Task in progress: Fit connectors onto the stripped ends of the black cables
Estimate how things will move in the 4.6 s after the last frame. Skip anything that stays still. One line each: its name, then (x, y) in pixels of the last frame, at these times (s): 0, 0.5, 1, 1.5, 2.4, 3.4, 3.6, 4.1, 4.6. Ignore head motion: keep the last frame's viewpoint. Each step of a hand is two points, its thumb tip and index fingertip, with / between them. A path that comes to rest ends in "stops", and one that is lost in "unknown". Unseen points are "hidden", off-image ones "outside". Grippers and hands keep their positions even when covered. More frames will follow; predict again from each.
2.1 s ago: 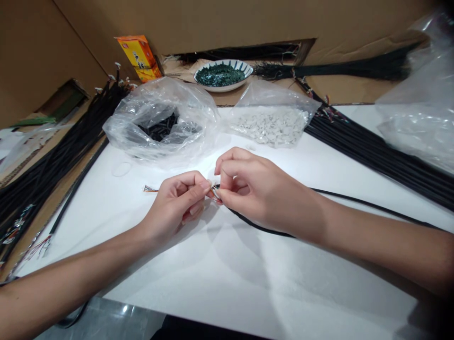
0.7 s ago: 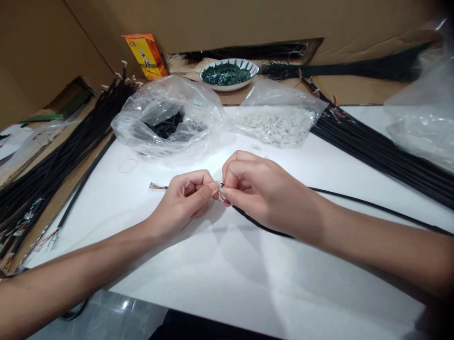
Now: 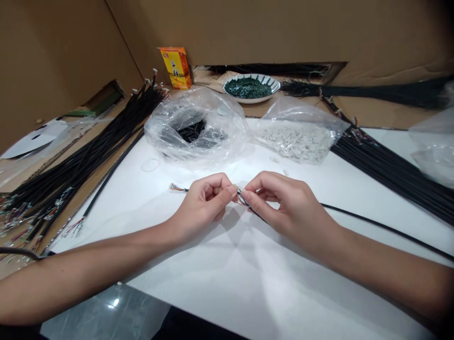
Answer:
black cable with stripped wires: (257, 213) (247, 207) (248, 202) (264, 216) (268, 218) (278, 217) (278, 221) (271, 216) (266, 213)
right hand: (245, 195)/(248, 201) (245, 196)/(249, 205) (246, 191)/(244, 193) (243, 191)/(242, 197) (243, 189)/(242, 193) (243, 187)/(239, 194) (243, 190)/(241, 192) (246, 187)/(243, 193) (246, 190)/(248, 198)

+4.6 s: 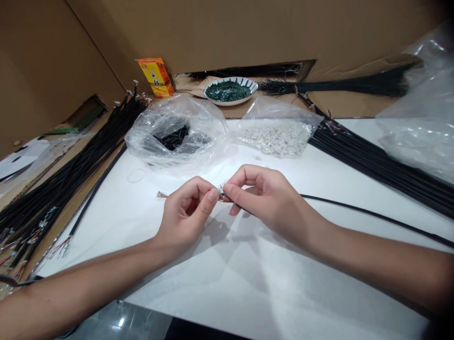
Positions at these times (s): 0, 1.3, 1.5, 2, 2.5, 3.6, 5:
black cable with stripped wires: (245, 211) (272, 235) (269, 237) (266, 236) (267, 236) (272, 238) (268, 228)
left hand: (215, 194)/(216, 201) (212, 192)/(214, 204) (212, 194)/(215, 206) (210, 191)/(207, 204) (213, 191)/(209, 206) stops
right hand: (224, 190)/(228, 198) (220, 197)/(222, 210) (219, 196)/(219, 213) (212, 206)/(223, 207) (218, 209)/(224, 203) (216, 198)/(223, 209) (221, 205)/(226, 203)

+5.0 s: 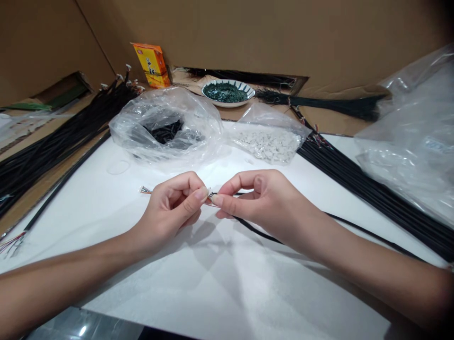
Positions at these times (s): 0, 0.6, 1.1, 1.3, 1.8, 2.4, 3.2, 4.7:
black cable with stripped wires: (257, 231) (258, 232) (255, 239) (252, 237) (249, 228) (218, 208) (218, 213) (213, 212)
small white connector: (209, 192) (211, 195) (211, 200) (209, 196) (205, 192) (210, 196) (213, 202) (211, 200)
left hand: (203, 192)/(200, 205) (209, 196)/(201, 209) (209, 199)/(194, 216) (207, 196)/(197, 211) (203, 192)/(197, 207) (208, 196)/(202, 210) (212, 202)/(199, 219) (209, 203)/(199, 218)
right hand: (212, 205)/(216, 203) (212, 205)/(218, 205) (212, 206)/(216, 210) (211, 206)/(217, 208) (214, 196)/(210, 203) (224, 207)/(222, 213) (229, 209)/(231, 219) (221, 213)/(227, 222)

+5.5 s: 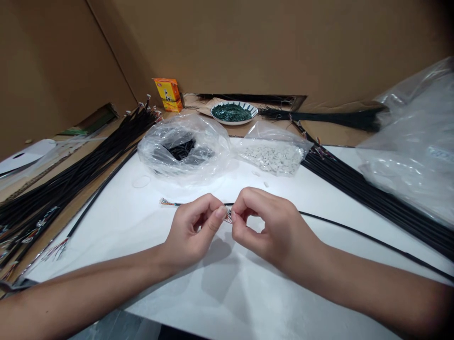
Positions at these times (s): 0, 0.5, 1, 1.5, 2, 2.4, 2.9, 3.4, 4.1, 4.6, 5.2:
black cable with stripped wires: (230, 221) (230, 223) (248, 226) (264, 236) (259, 230) (257, 234) (255, 225) (227, 214) (227, 219) (258, 227) (260, 242)
small white connector: (228, 212) (229, 215) (224, 205) (224, 208) (228, 217) (225, 220) (219, 202) (220, 205) (223, 208) (227, 204) (218, 214)
left hand: (224, 213)/(221, 224) (224, 216)/(222, 226) (218, 207)/(218, 217) (219, 210)/(216, 220) (224, 217)/(218, 229) (222, 222)/(222, 231) (216, 199)/(215, 215) (218, 202)/(213, 223) (219, 208)/(212, 228) (226, 212)/(221, 219) (225, 209)/(219, 213)
right hand: (237, 219)/(241, 226) (238, 219)/(243, 227) (234, 206)/(234, 208) (226, 220)/(229, 213) (232, 206)/(243, 211) (237, 214)/(246, 211) (241, 192)/(235, 184) (231, 210)/(231, 215) (232, 215)/(232, 219) (234, 199)/(235, 209) (222, 212)/(226, 215)

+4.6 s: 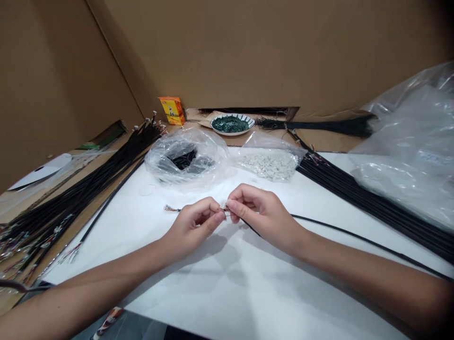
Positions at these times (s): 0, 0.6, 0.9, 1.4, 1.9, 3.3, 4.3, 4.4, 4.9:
black cable with stripped wires: (252, 229) (254, 242) (254, 249) (250, 245) (248, 239) (242, 231) (242, 231) (243, 232) (246, 230)
small white connector: (223, 208) (216, 218) (212, 220) (215, 217) (225, 219) (221, 216) (220, 212) stops
left hand: (223, 215)/(219, 222) (222, 213)/(217, 217) (223, 213)/(216, 217) (209, 196)/(221, 205) (224, 219)/(215, 230) (222, 213)/(217, 230) (219, 214)/(216, 231) (219, 211)/(219, 229) (218, 206)/(219, 223)
right hand: (229, 203)/(231, 213) (218, 215)/(223, 218) (215, 220)/(219, 216) (221, 217)/(234, 223) (226, 220)/(241, 221) (223, 206)/(235, 216) (222, 207)/(224, 218) (223, 207)/(225, 218) (240, 201)/(231, 199)

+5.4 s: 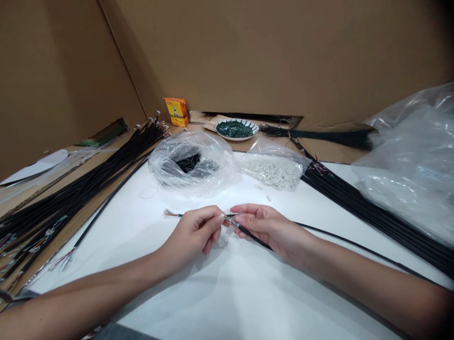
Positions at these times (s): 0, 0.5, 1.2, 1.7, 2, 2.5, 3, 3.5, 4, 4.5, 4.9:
black cable with stripped wires: (258, 241) (263, 239) (262, 242) (263, 240) (261, 240) (264, 243) (261, 240) (262, 242) (258, 245) (249, 241) (249, 243)
small white connector: (224, 216) (223, 216) (224, 216) (226, 217) (225, 217) (227, 219) (227, 219) (227, 221) (228, 222) stops
left hand: (225, 216)/(223, 232) (224, 216)/(224, 229) (224, 215)/(224, 230) (226, 216)/(226, 231) (225, 216)/(226, 231) (229, 218)/(227, 233) (228, 218)/(226, 235) (228, 223)/(227, 240) (228, 222)/(226, 241) (228, 224)/(229, 245) (230, 224)/(229, 246)
right hand: (236, 217)/(233, 211) (234, 214)/(234, 223) (235, 213)/(233, 222) (238, 209)/(238, 221) (239, 208)/(238, 221) (237, 213)/(237, 224) (231, 221)/(237, 229) (236, 217)/(242, 235) (232, 222)/(239, 238) (236, 220)/(236, 241) (235, 222)/(240, 242)

